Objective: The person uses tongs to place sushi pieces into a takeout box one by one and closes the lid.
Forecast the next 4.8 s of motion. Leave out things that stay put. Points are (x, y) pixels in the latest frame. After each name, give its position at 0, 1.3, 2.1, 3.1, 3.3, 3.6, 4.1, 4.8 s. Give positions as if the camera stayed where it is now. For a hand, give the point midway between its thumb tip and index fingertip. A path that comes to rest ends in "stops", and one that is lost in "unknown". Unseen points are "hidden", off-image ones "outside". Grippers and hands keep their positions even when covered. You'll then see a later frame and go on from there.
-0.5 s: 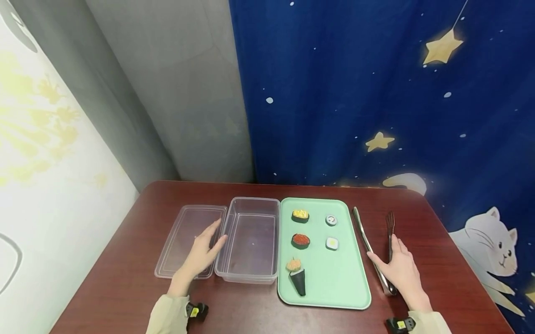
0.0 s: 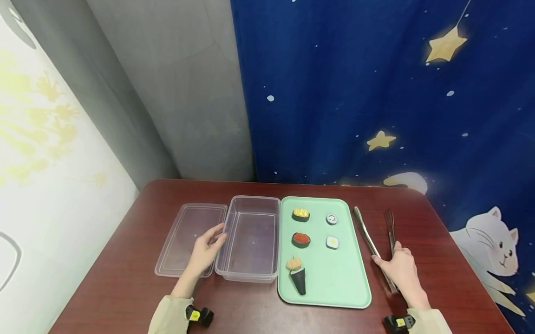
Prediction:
metal tongs: (382, 250) (338, 221) (331, 222) (334, 217) (334, 214) (326, 209) (302, 204) (274, 208)
yellow-topped sushi: (301, 214) (301, 214) (301, 213) (305, 207) (303, 204) (294, 200) (269, 198) (245, 209)
right hand: (383, 251) (341, 226) (332, 225) (337, 220) (337, 216) (328, 212) (303, 206) (277, 209)

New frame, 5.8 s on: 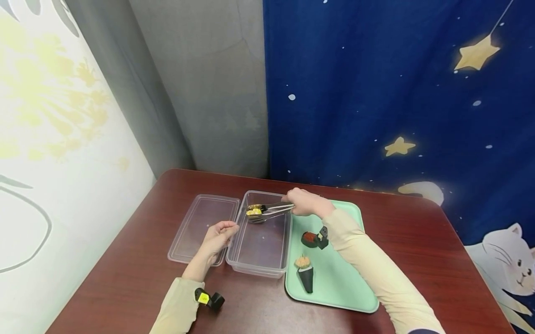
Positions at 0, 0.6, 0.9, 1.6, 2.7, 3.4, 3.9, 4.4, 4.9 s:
metal tongs: (281, 209) (283, 209) (287, 206) (322, 205) (366, 231) (370, 242) (362, 247) (363, 245) (358, 234)
round sushi roll: (343, 223) (343, 223) (343, 223) (343, 223) (343, 223) (343, 223) (347, 220) (346, 219) (339, 205)
right hand: (283, 206) (285, 207) (288, 205) (322, 210) (373, 243) (374, 252) (364, 260) (364, 256) (359, 243)

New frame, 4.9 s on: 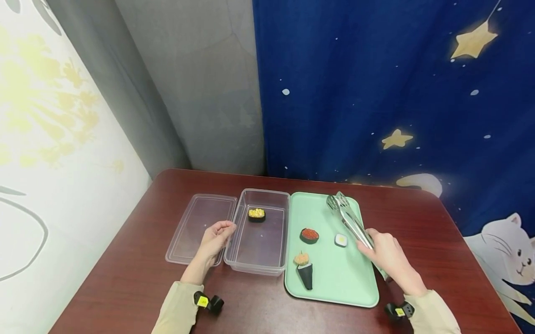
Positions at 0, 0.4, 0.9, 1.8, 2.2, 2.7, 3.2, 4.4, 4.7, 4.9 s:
metal tongs: (356, 230) (337, 222) (311, 219) (296, 217) (291, 216) (284, 219) (282, 219) (331, 225) (339, 235) (341, 244)
round sushi roll: (337, 201) (316, 195) (287, 195) (273, 206) (275, 208) (273, 213) (276, 218) stops
right hand: (357, 239) (338, 233) (313, 230) (303, 227) (292, 227) (285, 228) (282, 228) (333, 235) (342, 246) (344, 252)

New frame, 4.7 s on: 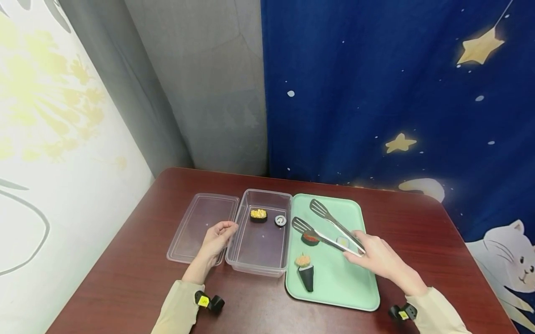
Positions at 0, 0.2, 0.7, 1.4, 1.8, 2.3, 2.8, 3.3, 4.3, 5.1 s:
metal tongs: (341, 238) (343, 246) (343, 252) (342, 254) (343, 253) (350, 242) (341, 230) (314, 229) (279, 229) (276, 231)
red roe sushi: (310, 238) (310, 238) (310, 238) (312, 236) (315, 234) (321, 222) (310, 210) (282, 214) (251, 226) (251, 232)
right hand: (344, 248) (346, 255) (346, 261) (344, 261) (346, 260) (351, 249) (341, 238) (315, 236) (283, 233) (283, 235)

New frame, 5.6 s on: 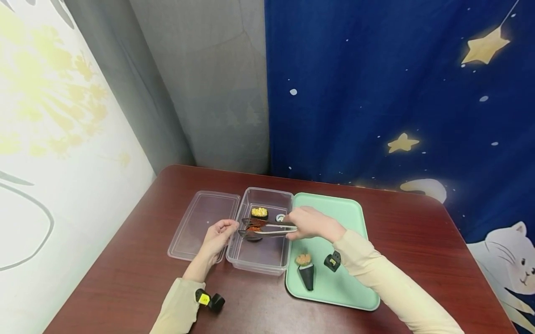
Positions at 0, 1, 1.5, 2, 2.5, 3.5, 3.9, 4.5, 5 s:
metal tongs: (278, 229) (332, 233) (361, 249) (374, 261) (374, 262) (366, 250) (351, 236) (319, 228) (308, 226)
square white sushi roll: (343, 243) (343, 243) (343, 243) (343, 243) (346, 241) (334, 229) (318, 218) (285, 216) (276, 222)
right hand: (283, 233) (335, 243) (365, 259) (380, 273) (380, 276) (370, 261) (355, 246) (323, 233) (312, 231)

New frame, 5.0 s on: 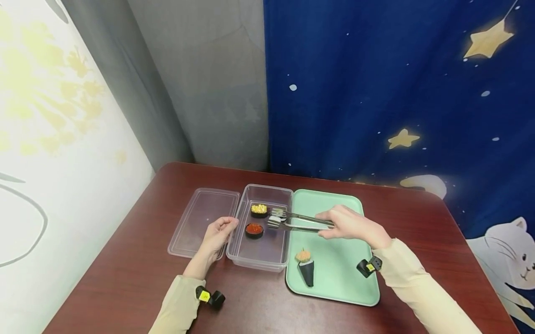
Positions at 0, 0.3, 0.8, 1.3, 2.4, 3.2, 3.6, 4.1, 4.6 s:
metal tongs: (308, 224) (303, 222) (297, 222) (297, 221) (301, 218) (328, 238) (345, 266) (347, 293) (344, 300)
square white sushi roll: (276, 219) (272, 222) (271, 226) (272, 227) (276, 231) stops
right hand: (312, 228) (311, 229) (306, 226) (304, 223) (307, 221) (331, 250) (345, 279) (346, 306) (342, 313)

